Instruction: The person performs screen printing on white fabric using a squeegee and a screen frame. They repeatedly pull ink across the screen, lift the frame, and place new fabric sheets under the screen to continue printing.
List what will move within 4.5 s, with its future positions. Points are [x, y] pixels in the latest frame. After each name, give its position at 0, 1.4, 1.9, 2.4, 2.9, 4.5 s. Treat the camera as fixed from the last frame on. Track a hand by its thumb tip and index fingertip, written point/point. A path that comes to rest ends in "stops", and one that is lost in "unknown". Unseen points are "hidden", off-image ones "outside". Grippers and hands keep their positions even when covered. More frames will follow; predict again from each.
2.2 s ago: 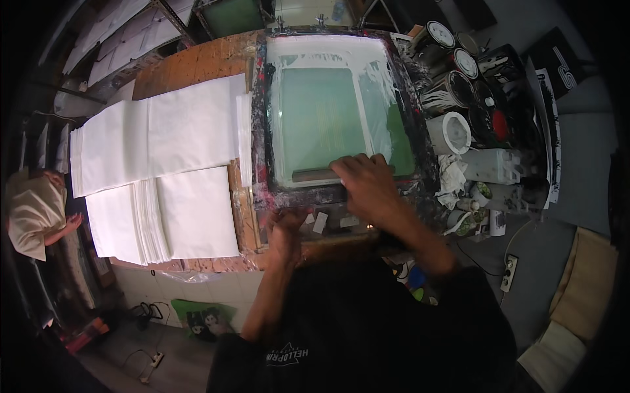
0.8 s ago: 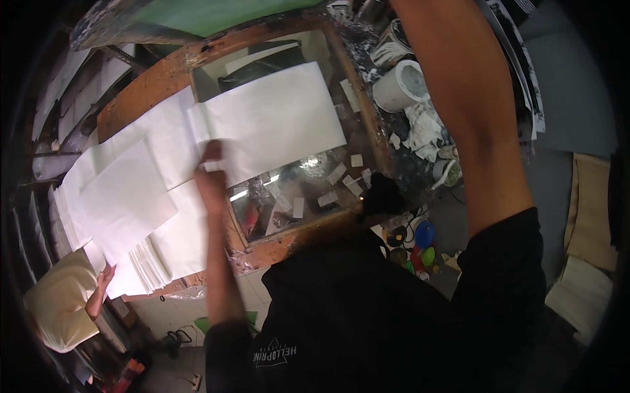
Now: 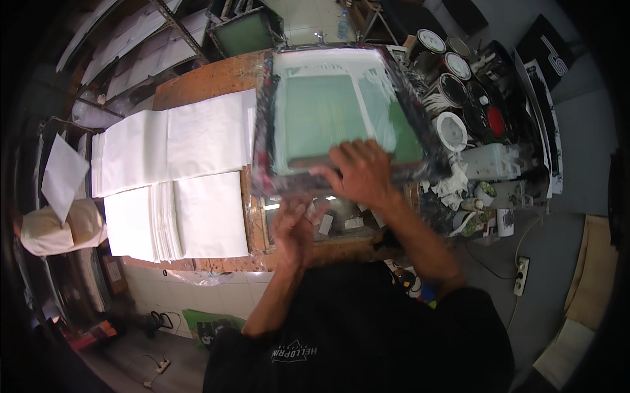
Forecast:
screen printing frame with green mesh: [337, 110] [330, 126] [335, 119] [314, 75] [318, 28] [286, 19]
wooden squeegee: [335, 160] [316, 71] [340, 169] [329, 78] hidden hidden
white fabric sheet: [255, 147] [255, 147] [255, 147] [255, 147] [314, 134] [225, 127]
left hand: [300, 207]/[300, 190] [307, 221]/[307, 216] [304, 217]/[301, 206] [278, 143]/[281, 138] [282, 142]/[280, 140] [355, 174]/[345, 154]
right hand: [319, 169]/[337, 157] [322, 79]/[311, 70] [349, 180]/[337, 166] [329, 88]/[347, 77] outside outside

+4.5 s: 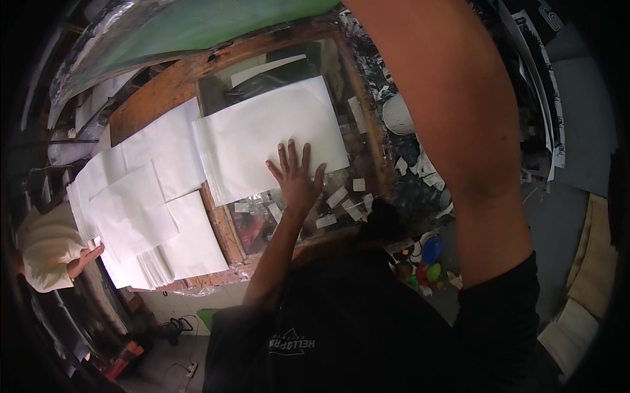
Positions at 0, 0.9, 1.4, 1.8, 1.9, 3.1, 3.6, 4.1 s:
screen printing frame with green mesh: [192, 25] [285, 117] [286, 119] [286, 118] [284, 118] [264, 108] [223, 35] [277, 9]
wooden squeegee: hidden [290, 179] [296, 188] [273, 108] [269, 93] [270, 167] hidden hidden
white fabric sheet: [271, 140] [213, 160] [213, 160] [213, 160] [213, 160] hidden [273, 141] [267, 141]
left hand: [322, 166]/[307, 146] [250, 223]/[260, 205] [267, 217]/[274, 211] [269, 218]/[273, 213] [269, 218]/[273, 213] [225, 220]/[219, 210] [236, 161]/[233, 159] [236, 150]/[235, 149]
right hand: outside [286, 186]/[285, 174] [304, 202]/[289, 188] [278, 118]/[265, 109] [276, 101]/[263, 94] [267, 181]/[271, 163] [143, 2]/[181, 12] unknown

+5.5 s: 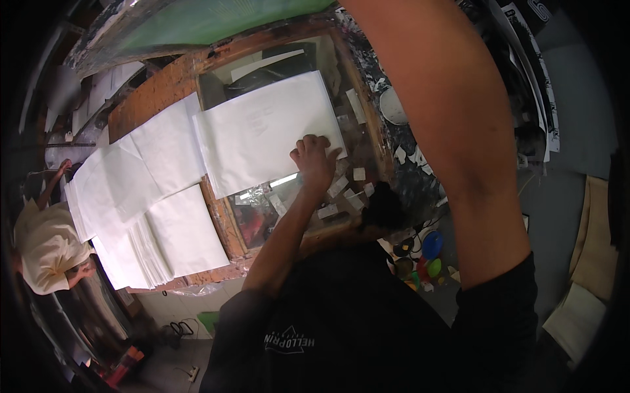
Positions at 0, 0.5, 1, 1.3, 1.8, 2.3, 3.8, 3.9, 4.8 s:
screen printing frame with green mesh: [207, 18] [203, 16] [199, 13] [239, 6] [286, 111] [286, 111] [265, 97] [263, 76] [237, 11]
wooden squeegee: hidden hidden hidden hidden [295, 172] [292, 171] [278, 154] [254, 110] hidden
white fabric sheet: [269, 133] [269, 134] [269, 133] [212, 154] [212, 154] [212, 154] [212, 154] [212, 154] [140, 192]
left hand: [333, 143]/[325, 145] [331, 152]/[322, 139] [318, 163]/[301, 141] [323, 161]/[299, 138] [268, 206]/[276, 198] [271, 210]/[276, 202] [239, 205]/[241, 195] [213, 182]/[220, 170] [110, 210]/[100, 211]

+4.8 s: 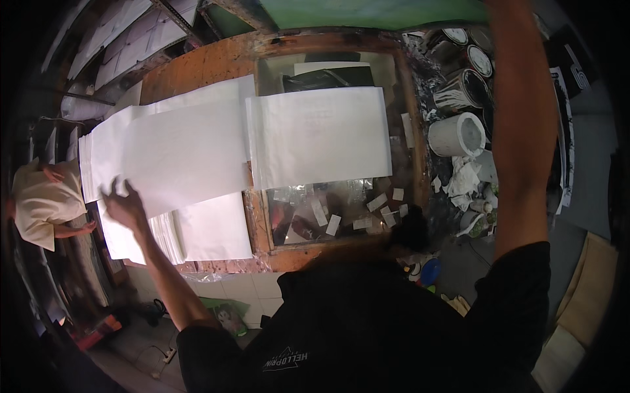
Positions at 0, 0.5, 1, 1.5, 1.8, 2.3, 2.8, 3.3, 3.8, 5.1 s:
screen printing frame with green mesh: [345, 10] [338, 12] [319, 0] outside [324, 6] [349, 113] [344, 117] [344, 115] [344, 113] [353, 17]
wooden squeegee: hidden hidden hidden hidden hidden [347, 180] [339, 181] [328, 75] [336, 72] hidden
white fabric sheet: [172, 162] [136, 169] [136, 169] [136, 169] [136, 169] [136, 169] hidden hidden hidden hidden
white fabric sheet: [320, 138] [331, 139] [343, 129] [329, 135] [260, 141] [260, 141] [260, 141] [260, 141] [260, 141] [314, 135]
left hand: [131, 173]/[120, 172] [382, 165]/[373, 161] [383, 161]/[375, 153] [361, 176]/[354, 154] [366, 175]/[359, 154] [304, 208]/[311, 200] [304, 210]/[311, 204] [309, 214]/[310, 207] [313, 220]/[310, 212] [247, 142]/[245, 139]
right hand: outside outside outside outside outside [348, 185]/[343, 174] [343, 192]/[333, 177] [335, 84]/[321, 76] [349, 81]/[340, 71] outside

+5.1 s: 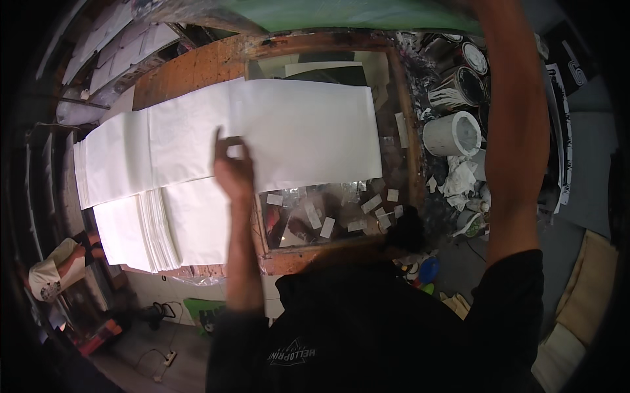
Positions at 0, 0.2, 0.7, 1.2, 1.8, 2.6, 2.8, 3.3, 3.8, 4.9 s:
screen printing frame with green mesh: [335, 12] [326, 6] [303, 9] outside [292, 6] [333, 114] [330, 114] [330, 114] [328, 109] [324, 54]
wooden squeegee: hidden hidden hidden hidden hidden [334, 181] [332, 177] [321, 124] [317, 53] [316, 46]
white fabric sheet: [300, 136] [164, 168] [150, 189] [150, 189] [150, 189] [150, 189] [150, 189] hidden hidden hidden
white fabric sheet: hidden [307, 147] [315, 139] [321, 134] [247, 145] [247, 145] [247, 145] [247, 145] [247, 145] [311, 141]
left hand: [233, 146]/[231, 143] [114, 192]/[105, 193] [365, 160]/[355, 157] [369, 164]/[360, 148] [355, 168]/[340, 145] [298, 207]/[303, 201] [299, 209]/[304, 201] [303, 214]/[303, 207] [308, 219]/[305, 212] [256, 138]/[256, 136]
right hand: outside outside outside outside outside [339, 188]/[329, 178] [341, 191]/[327, 174] [325, 135]/[313, 122] [321, 62]/[308, 49] [319, 50]/[349, 40]

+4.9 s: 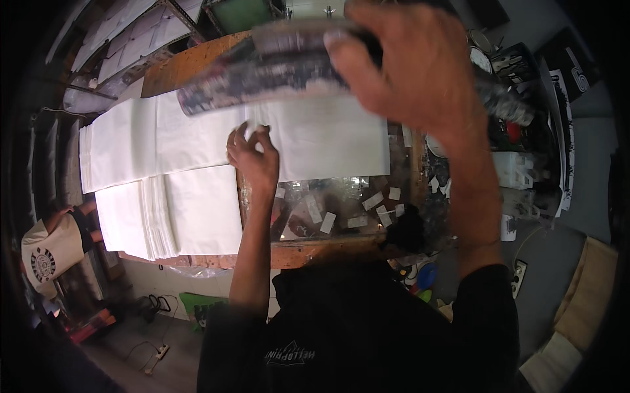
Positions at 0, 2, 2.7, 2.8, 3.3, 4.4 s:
screen printing frame with green mesh: [340, 54] hidden outside outside [356, 99] [343, 111]
wooden squeegee: [335, 39] hidden hidden hidden [347, 158] [330, 82]
white fabric sheet: [320, 138] [139, 138] [139, 138] [139, 138] [139, 138] hidden
white fabric sheet: hidden [320, 130] [321, 132] [255, 135] stops
left hand: [267, 130]/[267, 129] [373, 159]/[366, 154] [358, 173]/[351, 152] [359, 173]/[349, 151] [306, 202]/[296, 178] [306, 213]/[307, 204]

